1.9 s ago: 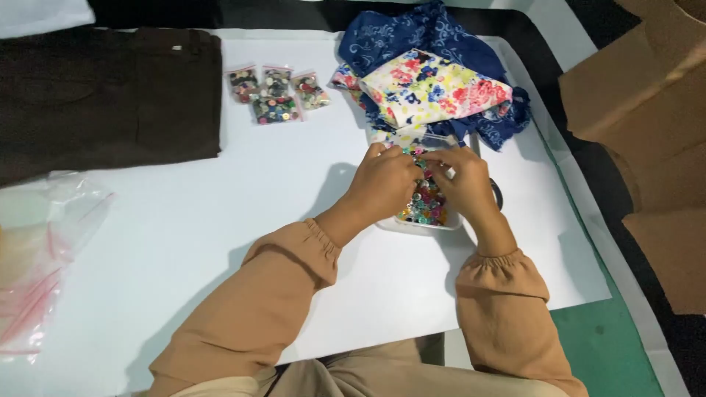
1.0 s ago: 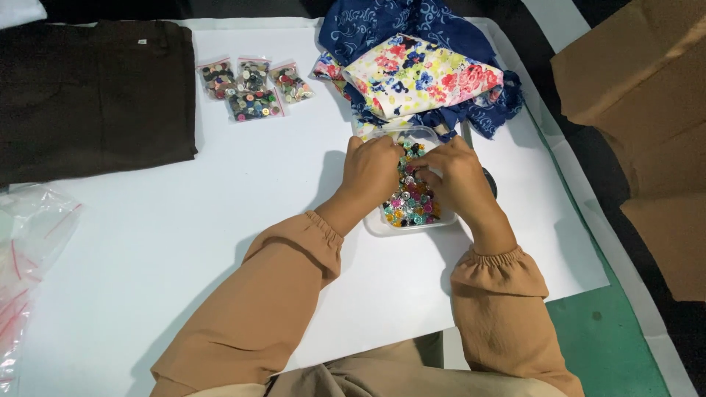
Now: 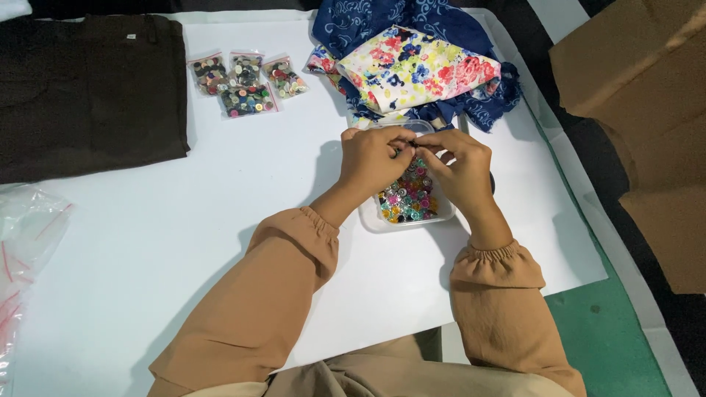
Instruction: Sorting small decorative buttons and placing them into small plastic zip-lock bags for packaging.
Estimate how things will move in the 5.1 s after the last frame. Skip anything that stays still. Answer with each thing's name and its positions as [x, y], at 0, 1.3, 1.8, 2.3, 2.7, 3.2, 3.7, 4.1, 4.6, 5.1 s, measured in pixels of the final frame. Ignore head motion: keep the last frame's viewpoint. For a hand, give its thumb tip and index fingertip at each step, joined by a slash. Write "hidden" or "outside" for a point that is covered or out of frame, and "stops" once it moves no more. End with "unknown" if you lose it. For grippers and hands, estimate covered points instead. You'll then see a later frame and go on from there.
black round button: [409, 143] [242, 194] [230, 186] stops
black round button: [415, 144] [250, 198] [245, 182] stops
black round button: hidden hidden hidden hidden hidden hidden hidden [406, 146] [299, 162] [224, 194]
left hand: [407, 153]/[413, 138] [239, 201]/[239, 193] [229, 191]/[228, 183] [264, 202]/[273, 194] [381, 178]/[386, 173] [390, 152]/[394, 151] [391, 148]/[391, 152] [400, 151]/[400, 143] [298, 169]/[296, 162] [223, 204]/[217, 196]
right hand: [417, 149]/[417, 140] [256, 199]/[237, 171] [249, 187]/[234, 160] [332, 140]/[321, 128] [418, 138]/[410, 134] [413, 148]/[407, 144] [414, 150]/[407, 147] [417, 136]/[412, 131] [390, 132]/[384, 128] [256, 187]/[249, 184]

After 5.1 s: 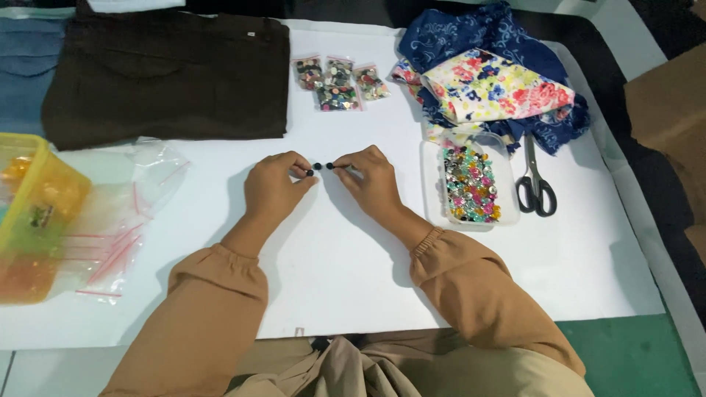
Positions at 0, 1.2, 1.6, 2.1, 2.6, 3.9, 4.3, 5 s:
black round button: hidden hidden hidden hidden hidden [368, 147] [309, 182] [320, 179]
black round button: hidden hidden hidden hidden hidden [430, 143] [340, 178] [329, 179]
left hand: [308, 180]/[306, 172] [319, 177]/[319, 158] [400, 180]/[408, 169] [456, 155]/[459, 155] [449, 158]/[452, 159] [362, 153]/[367, 146] [304, 186]/[305, 174] [311, 183]/[313, 179]
right hand: [339, 169]/[335, 165] [337, 174]/[332, 165] [455, 127]/[451, 117] [474, 151]/[468, 147] [467, 158]/[466, 152] [431, 147]/[433, 143] [345, 183]/[345, 176] [334, 184]/[332, 175]

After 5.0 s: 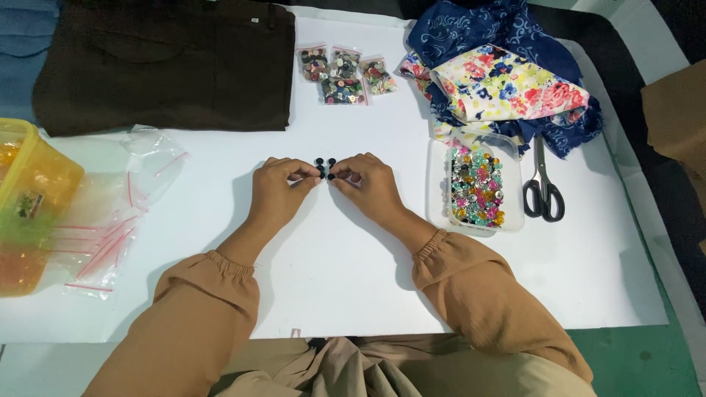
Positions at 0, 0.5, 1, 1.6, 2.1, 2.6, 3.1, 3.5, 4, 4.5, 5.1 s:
black round button: hidden hidden hidden hidden hidden hidden hidden [322, 164] [320, 174] [319, 182] [319, 183]
black round button: hidden hidden hidden hidden hidden hidden hidden [380, 171] [326, 181] stops
left hand: [312, 179]/[315, 176] [307, 171]/[310, 162] [385, 172]/[400, 167] [457, 154]/[459, 165] [452, 162]/[454, 172] [457, 161]/[464, 159] [445, 146]/[454, 140] [320, 168]/[320, 162] [314, 185]/[316, 173] [315, 185]/[315, 179] [263, 184]/[263, 174]
right hand: [336, 182]/[334, 172] [354, 169]/[350, 163] [497, 146]/[498, 136] [475, 166]/[467, 161] [475, 171]/[469, 163] [474, 163]/[477, 155] [503, 143]/[501, 129] [383, 174]/[378, 166] [332, 184]/[330, 177] [331, 183]/[328, 174] [274, 200]/[267, 195]

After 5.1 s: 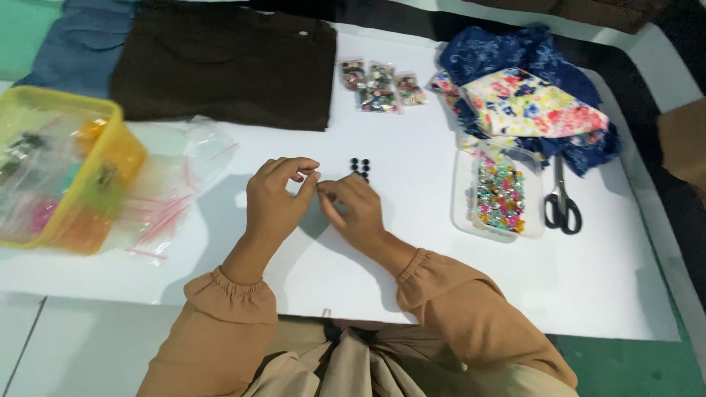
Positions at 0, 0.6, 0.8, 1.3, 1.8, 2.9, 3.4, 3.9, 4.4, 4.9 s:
small clear zip-lock bag: hidden hidden hidden [155, 214] [147, 212] [337, 140] [338, 155] [347, 165] [343, 166] [338, 161]
left hand: [312, 176]/[314, 166] [125, 222]/[114, 186] [140, 218]/[115, 177] [143, 214]/[126, 183] [144, 207]/[134, 198] [333, 140]/[329, 142] [332, 154]/[332, 156] [358, 172]/[351, 133] [354, 165]/[352, 144] [350, 165]/[346, 142]
right hand: [321, 191]/[316, 186] [161, 203]/[148, 197] [155, 214]/[142, 189] [162, 203]/[143, 195] [153, 206]/[145, 200] [356, 140]/[352, 127] [343, 153]/[341, 151] [354, 160]/[345, 154] [341, 164]/[348, 161] [359, 152]/[368, 147]

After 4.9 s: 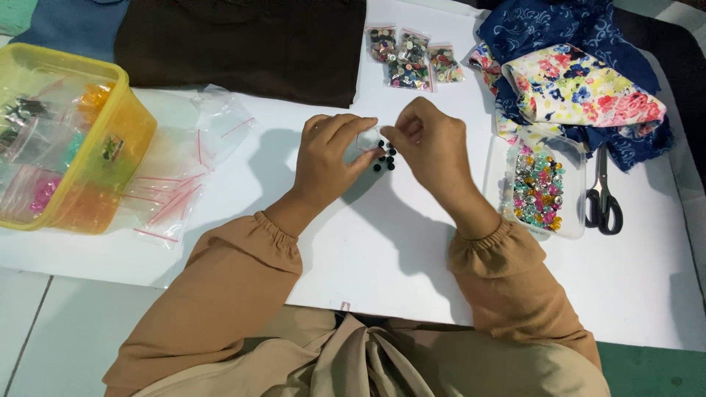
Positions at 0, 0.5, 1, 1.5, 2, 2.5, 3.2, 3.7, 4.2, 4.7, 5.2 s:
black round button: [390, 146] [390, 146] [390, 146] [390, 146] [390, 146] [391, 144] [388, 112] hidden hidden hidden hidden
black round button: [392, 152] [392, 152] [392, 152] [392, 152] [392, 152] [392, 152] [392, 152] [392, 152] [392, 156] [388, 154] [372, 129]
black round button: [376, 168] [376, 168] [374, 166] [376, 121] hidden hidden hidden hidden hidden hidden hidden
black round button: [390, 167] [381, 157] [371, 146] [361, 136] hidden hidden hidden hidden hidden hidden hidden
left hand: [377, 146]/[376, 121] [373, 147]/[368, 117] stops
right hand: [389, 132]/[399, 127] [394, 163]/[390, 161] [380, 172]/[374, 162] [372, 126]/[376, 112] [390, 120]/[386, 110] [395, 144]/[385, 130] [384, 121]/[384, 102] [369, 127]/[370, 113] [388, 164]/[395, 148] [392, 160]/[393, 150] [376, 132]/[377, 122]

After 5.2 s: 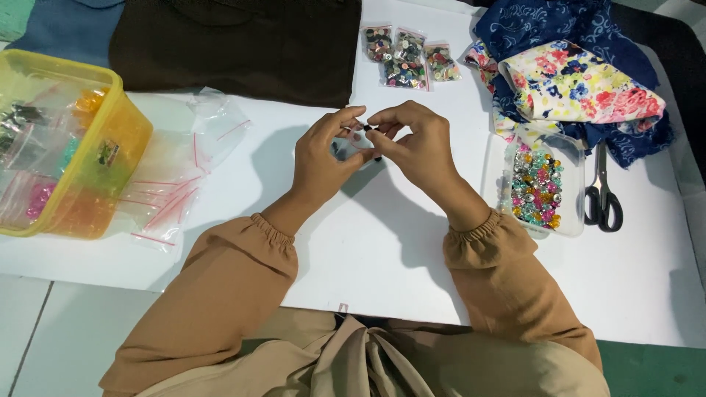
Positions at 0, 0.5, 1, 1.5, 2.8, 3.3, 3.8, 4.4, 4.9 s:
small clear zip-lock bag: [350, 142] [349, 141] [350, 141] [352, 142] [357, 140] [365, 150] [348, 150] [233, 196] outside
black round button: [377, 159] [377, 159] [381, 155] [384, 112] hidden hidden hidden hidden hidden
left hand: [377, 151]/[361, 110] [376, 150]/[360, 110] [378, 154]/[361, 109] [378, 152]/[361, 109] [374, 143]/[356, 107] [357, 127]/[366, 125] [346, 125]/[348, 121] [237, 199]/[228, 188] outside
right hand: [371, 131]/[372, 120] [392, 125]/[382, 108] [384, 157]/[381, 139] [382, 119]/[385, 106] [371, 140]/[371, 134] [365, 140]/[370, 121] [352, 147]/[356, 118] [250, 192]/[237, 163] [20, 147]/outside

